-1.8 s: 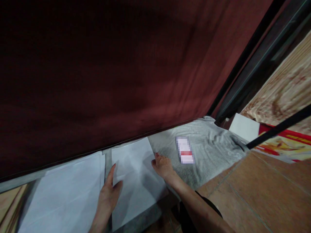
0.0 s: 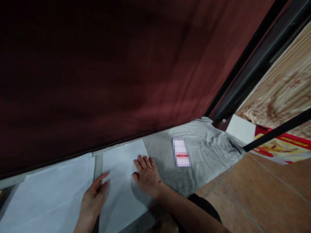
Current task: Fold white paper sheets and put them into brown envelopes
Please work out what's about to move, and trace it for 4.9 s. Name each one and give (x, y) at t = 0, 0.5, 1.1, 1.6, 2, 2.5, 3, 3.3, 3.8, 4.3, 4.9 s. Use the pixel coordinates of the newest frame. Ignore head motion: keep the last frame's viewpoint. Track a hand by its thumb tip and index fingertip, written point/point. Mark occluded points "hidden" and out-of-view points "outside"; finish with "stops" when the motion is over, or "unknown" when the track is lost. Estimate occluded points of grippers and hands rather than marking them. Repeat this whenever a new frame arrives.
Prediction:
white paper sheet: (125, 181) (125, 181) (126, 185) (124, 179) (126, 175) (134, 178) (121, 167) (131, 173) (137, 187) (143, 194) (137, 200)
right hand: (132, 174)/(134, 161) (139, 172)/(140, 159) (147, 164)/(147, 161) (146, 165)/(142, 165) (148, 164)/(144, 163) (149, 162)/(147, 161) (144, 155)/(147, 150) (150, 152)/(153, 150) (154, 164)/(155, 161) (155, 176)/(158, 170) (154, 187)/(156, 185)

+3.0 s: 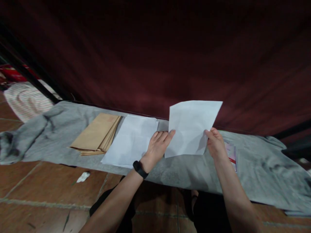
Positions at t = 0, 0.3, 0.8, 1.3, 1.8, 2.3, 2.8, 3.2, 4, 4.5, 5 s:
white paper sheet: (190, 129) (199, 136) (193, 150) (194, 157) (186, 160) (185, 152) (184, 152) (180, 151) stops
left hand: (167, 140)/(174, 132) (171, 144)/(175, 142) (171, 150)/(174, 147) (170, 157)/(176, 153) (164, 160)/(171, 160) (166, 161)/(173, 161) (169, 159)/(168, 159) (163, 154)/(164, 153) (177, 157)/(180, 147) (173, 156)/(170, 145) (175, 157)/(178, 146)
right hand: (205, 132)/(206, 131) (210, 132)/(212, 133) (207, 144)/(207, 143) (206, 153)/(208, 151) (201, 160)/(200, 160) (202, 165)/(198, 160) (202, 161)/(202, 162) (200, 159)/(199, 159) (179, 158)/(177, 147) (189, 154)/(190, 145) (178, 154)/(176, 144)

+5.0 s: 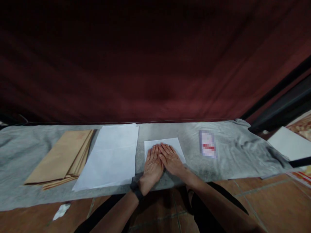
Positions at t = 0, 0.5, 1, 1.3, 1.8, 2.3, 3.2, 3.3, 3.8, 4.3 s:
white paper sheet: (164, 151) (164, 151) (165, 152) (169, 141) (168, 141) (160, 137) (162, 148) stops
left hand: (160, 160)/(162, 148) (155, 159)/(150, 148) (153, 157)/(150, 147) (155, 151)/(152, 141) (151, 148)/(154, 153) (150, 146)/(145, 147) (169, 164)/(171, 158) (171, 164)/(170, 156) (157, 157)/(159, 145) (149, 155)/(147, 145)
right hand: (162, 156)/(159, 146) (176, 149)/(177, 140) (177, 147)/(177, 148) (179, 142)/(179, 140) (175, 143)/(174, 141) (176, 142)/(177, 140) (178, 144)/(178, 136) (178, 144)/(179, 135) (159, 158)/(158, 148) (173, 155)/(175, 145)

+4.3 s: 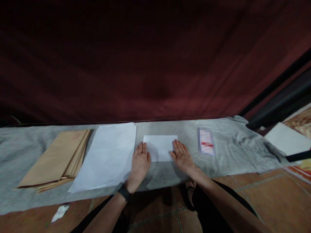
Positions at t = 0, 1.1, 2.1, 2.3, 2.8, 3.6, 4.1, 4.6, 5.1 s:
white paper sheet: (161, 148) (161, 148) (161, 148) (161, 148) (161, 148) (161, 148) (161, 149) (165, 140) (165, 143)
left hand: (147, 154)/(145, 144) (165, 156)/(162, 145) (160, 157)/(161, 146) (160, 158)/(159, 147) (151, 156)/(147, 146) (157, 157)/(155, 146) (154, 156)/(151, 146) (162, 157)/(163, 146) (162, 160)/(165, 147)
right hand: (171, 153)/(173, 143) (163, 157)/(160, 146) (165, 157)/(164, 146) (166, 158)/(164, 148) (175, 156)/(175, 145) (170, 156)/(169, 145) (177, 147)/(176, 144) (177, 145)/(178, 143) (174, 152)/(172, 149)

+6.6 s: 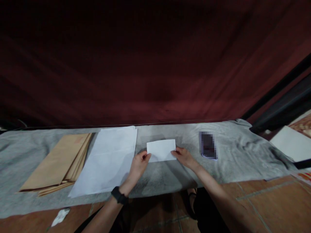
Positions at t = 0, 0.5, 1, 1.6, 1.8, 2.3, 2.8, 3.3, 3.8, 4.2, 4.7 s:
white paper sheet: (161, 150) (161, 152) (160, 153) (161, 153) (161, 153) (161, 153) (161, 152) (162, 150) (161, 158) stops
left hand: (150, 154)/(149, 161) (149, 155)/(149, 159) (148, 156)/(148, 152) (156, 158)/(153, 147) (153, 157)/(151, 147) (153, 159)/(156, 150) (157, 163)/(159, 155) (152, 152)/(153, 151) (150, 151)/(150, 144) (150, 152)/(151, 145) (162, 163)/(155, 151)
right hand: (173, 152)/(173, 157) (173, 153)/(174, 154) (167, 155)/(165, 146) (165, 159)/(165, 148) (168, 159)/(170, 147) (171, 162)/(170, 150) (171, 162)/(166, 154) (173, 149)/(171, 150) (170, 150)/(169, 141) (158, 164)/(156, 153) (165, 163)/(162, 152)

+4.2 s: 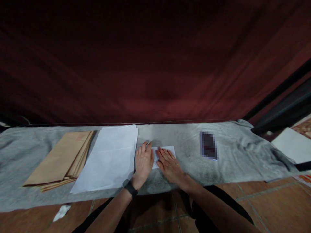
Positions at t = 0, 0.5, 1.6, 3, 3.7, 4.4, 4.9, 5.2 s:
left hand: (151, 151)/(152, 144) (162, 162)/(156, 149) (155, 171)/(158, 157) (156, 161)/(154, 150) (151, 156)/(152, 146) (146, 158)/(153, 157) (152, 162)/(155, 152) (153, 162)/(154, 151)
right hand: (158, 163)/(157, 152) (166, 162)/(162, 151) (156, 170)/(155, 159) (161, 161)/(162, 149) (171, 153)/(167, 145) (174, 154)/(168, 154) (159, 160)/(155, 151) (159, 162)/(157, 151)

